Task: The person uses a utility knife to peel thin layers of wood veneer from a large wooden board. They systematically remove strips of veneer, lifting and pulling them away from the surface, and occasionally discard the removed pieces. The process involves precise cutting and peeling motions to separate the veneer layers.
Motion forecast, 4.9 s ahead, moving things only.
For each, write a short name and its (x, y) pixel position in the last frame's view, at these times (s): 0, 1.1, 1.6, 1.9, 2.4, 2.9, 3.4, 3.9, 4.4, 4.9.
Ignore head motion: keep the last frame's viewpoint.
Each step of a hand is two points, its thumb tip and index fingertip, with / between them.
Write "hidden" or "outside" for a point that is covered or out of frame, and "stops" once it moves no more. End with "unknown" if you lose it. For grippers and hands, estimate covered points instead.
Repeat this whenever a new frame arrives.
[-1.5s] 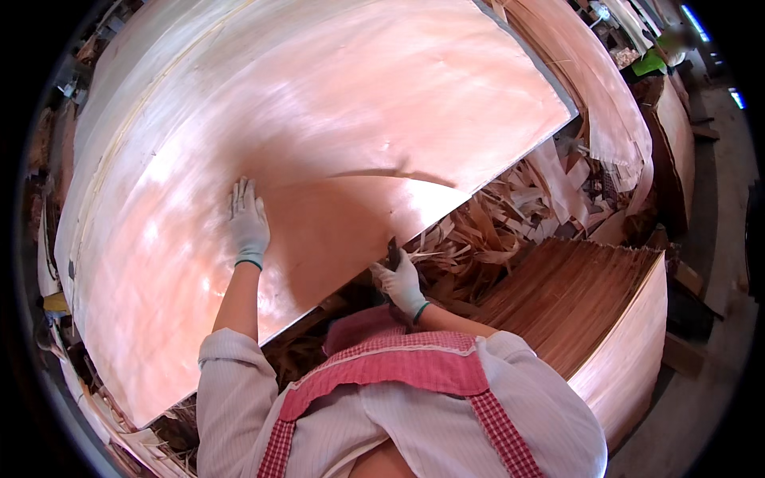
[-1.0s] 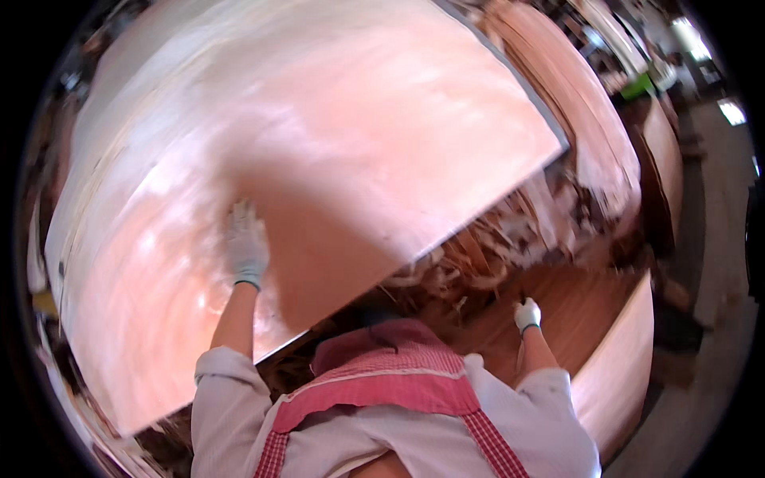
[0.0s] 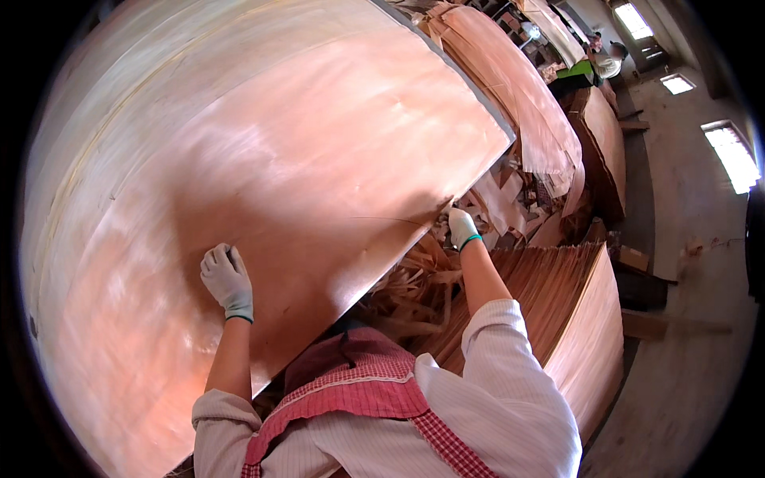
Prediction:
black utility knife: (448, 208) (436, 193) (294, 181) (265, 143) (227, 10) (284, 172) (237, 356) (142, 397) (60, 372) (57, 309)
long tapered pink veneer strip: (359, 173) (348, 172) (264, 176) (208, 195) (136, 150) (145, 147) (145, 147) (145, 147) (145, 147) (95, 237)
left hand: (232, 248)/(225, 248) (233, 248)/(226, 248) (238, 253)/(228, 234) (244, 248)/(230, 235) (252, 245)/(240, 231) (249, 241)/(246, 228) (170, 456)/(165, 452) (151, 474)/(145, 467) outside/(132, 476) (111, 459)/(108, 454)
right hand: (449, 207)/(444, 213) (438, 167)/(440, 172) (307, 186)/(293, 162) (265, 146)/(264, 138) (226, 19)/(231, 12) (269, 188)/(276, 163) (214, 352)/(221, 352) (134, 398)/(137, 395) (65, 380)/(61, 371) (61, 316)/(56, 304)

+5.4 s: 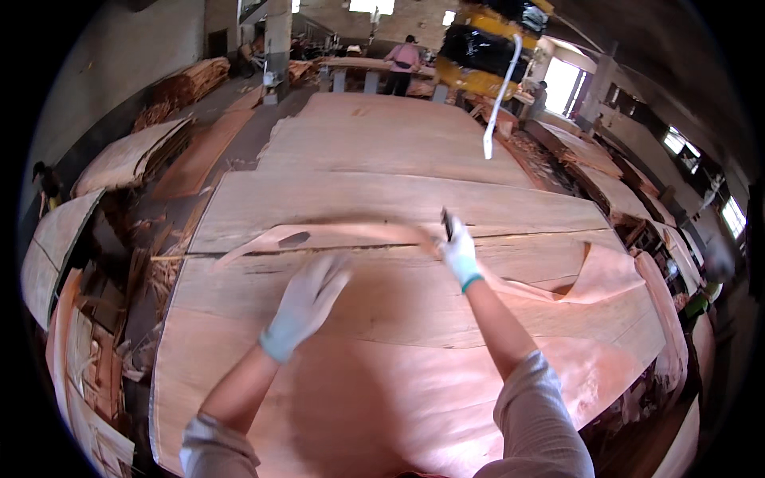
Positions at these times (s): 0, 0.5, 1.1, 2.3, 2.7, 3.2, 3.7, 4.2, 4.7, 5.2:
black utility knife: (447, 225) (510, 328) (575, 254) (224, 397) (214, 356) (261, 365) (332, 350) (474, 445) (520, 442) (522, 392)
long tapered pink veneer strip: (484, 275) (421, 275) stops
white tape strip: (500, 102) (523, 140) (554, 126) (232, 411) (218, 378) (246, 389) (323, 345) (468, 432) (508, 425) (514, 363)
left hand: (344, 278)/(342, 259) (531, 199)/(531, 205) (414, 331)/(392, 313) (186, 363)/(186, 363) (185, 307)/(182, 305) (237, 294)/(226, 279) (327, 312)/(316, 291) (441, 422)/(447, 403) (495, 409)/(494, 411) (505, 328)/(503, 323)
right hand: (436, 232)/(446, 217) (506, 299)/(493, 300) (574, 195)/(559, 207) (216, 398)/(222, 403) (203, 345)/(205, 351) (252, 346)/(253, 352) (328, 348)/(335, 344) (469, 432)/(468, 432) (513, 442)/(511, 443) (517, 377)/(513, 381)

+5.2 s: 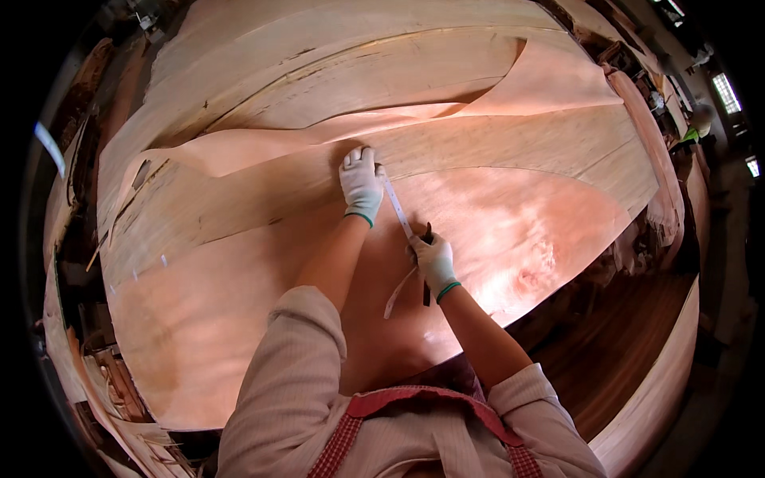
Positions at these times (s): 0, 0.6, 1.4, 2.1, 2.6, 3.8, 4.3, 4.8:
black utility knife: (427, 257) (498, 218) (588, 242) (611, 233) (613, 212) (622, 231) (570, 223) (588, 212)
white tape strip: (399, 215) (485, 191) (581, 232) (608, 229) (605, 191) (620, 220) (556, 192) (574, 187)
left hand: (380, 165)/(374, 158) (479, 146)/(470, 125) (579, 224)/(577, 221) (582, 210)/(584, 197) (589, 198)/(597, 187) (620, 224)/(620, 220) (553, 171)/(549, 169) (566, 185)/(567, 172)
right hand: (413, 235)/(411, 241) (488, 194)/(485, 194) (585, 238)/(583, 239) (608, 229)/(605, 232) (609, 197)/(605, 201) (619, 229)/(619, 228) (562, 206)/(558, 211) (580, 195)/(577, 201)

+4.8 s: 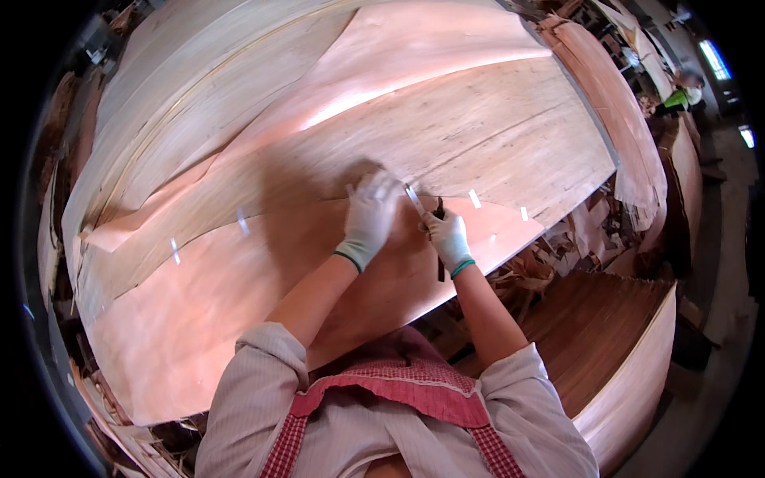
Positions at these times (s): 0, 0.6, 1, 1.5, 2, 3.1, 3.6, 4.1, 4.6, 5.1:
black utility knife: (440, 233) (441, 233) (466, 202) (442, 283) (340, 359) (257, 321) (265, 309) (299, 314) (305, 304) (235, 371)
wide pink veneer sheet: (317, 281) (317, 281) (317, 281) (317, 281) (250, 298) (207, 257) (172, 270) (186, 296) (200, 302) (203, 339)
cracked pale veneer piece: hidden hidden hidden hidden hidden (237, 341) (221, 370) (257, 395) (229, 447) (231, 446)
left hand: (392, 202)/(394, 184) (414, 214)/(419, 198) (452, 207)/(459, 188) (211, 393)/(204, 398) (219, 388)/(220, 382) (232, 368)/(224, 360) (266, 395)/(265, 391) (330, 414)/(331, 408) outside (281, 449)/(275, 448)
right hand: (424, 212)/(423, 219) (422, 209)/(423, 211) (455, 194)/(465, 197) (429, 284)/(431, 285) (341, 360)/(320, 349) (255, 322)/(249, 314) (269, 310)/(251, 303) (294, 315)/(288, 306) (306, 309)/(303, 299) (244, 377)/(242, 370)

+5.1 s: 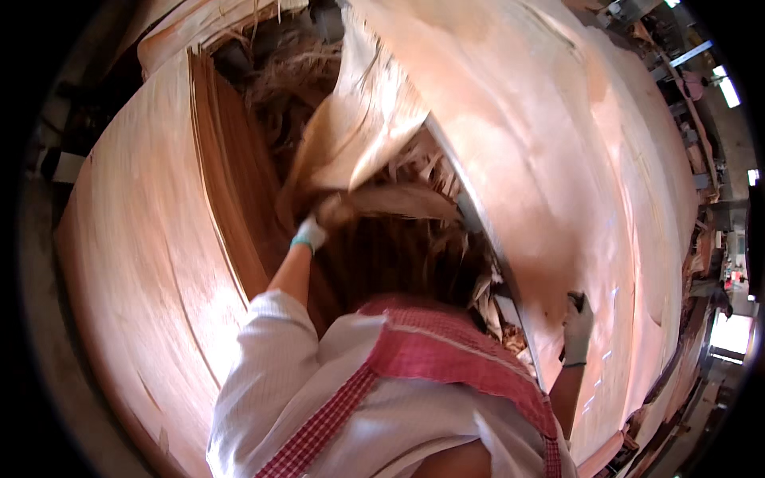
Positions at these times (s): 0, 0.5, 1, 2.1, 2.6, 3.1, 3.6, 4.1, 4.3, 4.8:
black utility knife: (576, 304) (508, 204) (448, 91) outside outside outside outside outside outside outside
wide pink veneer sheet: (526, 203) (505, 101) stops
cracked pale veneer piece: (347, 149) (397, 142) (389, 91) hidden hidden hidden hidden hidden hidden hidden
long thin bamboo stick: (580, 53) (580, 53) (580, 53) (580, 53) (580, 53) (580, 53) (587, 51) (607, 29) (587, 22) (581, 16)
left hand: (342, 222)/(340, 211) (343, 194)/(345, 187) (342, 99)/(341, 97) (333, 14)/(336, 16) outside outside (516, 9)/(516, 9) outside outside outside
right hand: (574, 313)/(573, 308) (500, 205)/(501, 206) (440, 91)/(439, 95) outside outside outside outside outside outside outside

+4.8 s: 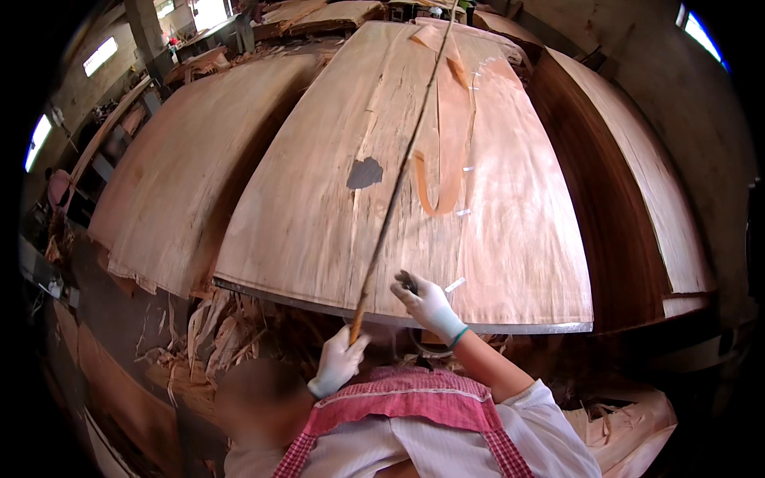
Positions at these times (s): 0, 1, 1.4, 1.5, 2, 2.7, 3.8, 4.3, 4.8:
black utility knife: (409, 284) (524, 297) (524, 304) (524, 302) (492, 278) (342, 221) (442, 317) (451, 233) (426, 218)
long tapered pink veneer strip: (452, 114) (452, 114) (461, 119) (453, 114) (455, 123) (354, 134) (355, 209) (275, 291) (288, 325)
long thin bamboo stick: (409, 155) (507, 176) (504, 172) (498, 171) (509, 174) stops
left hand: (366, 339)/(364, 341) (429, 309)/(419, 306) (440, 304)/(432, 303) (435, 295)/(431, 293) (457, 359)/(451, 347) (161, 438)/(156, 424) (266, 311)/(278, 301) outside unknown
right hand: (394, 286)/(397, 280) (521, 299)/(528, 297) (517, 305)/(527, 303) (517, 301)/(526, 299) (483, 255)/(474, 261) (329, 173)/(329, 185) (423, 304)/(413, 306) (443, 198)/(438, 211) (420, 187)/(420, 190)

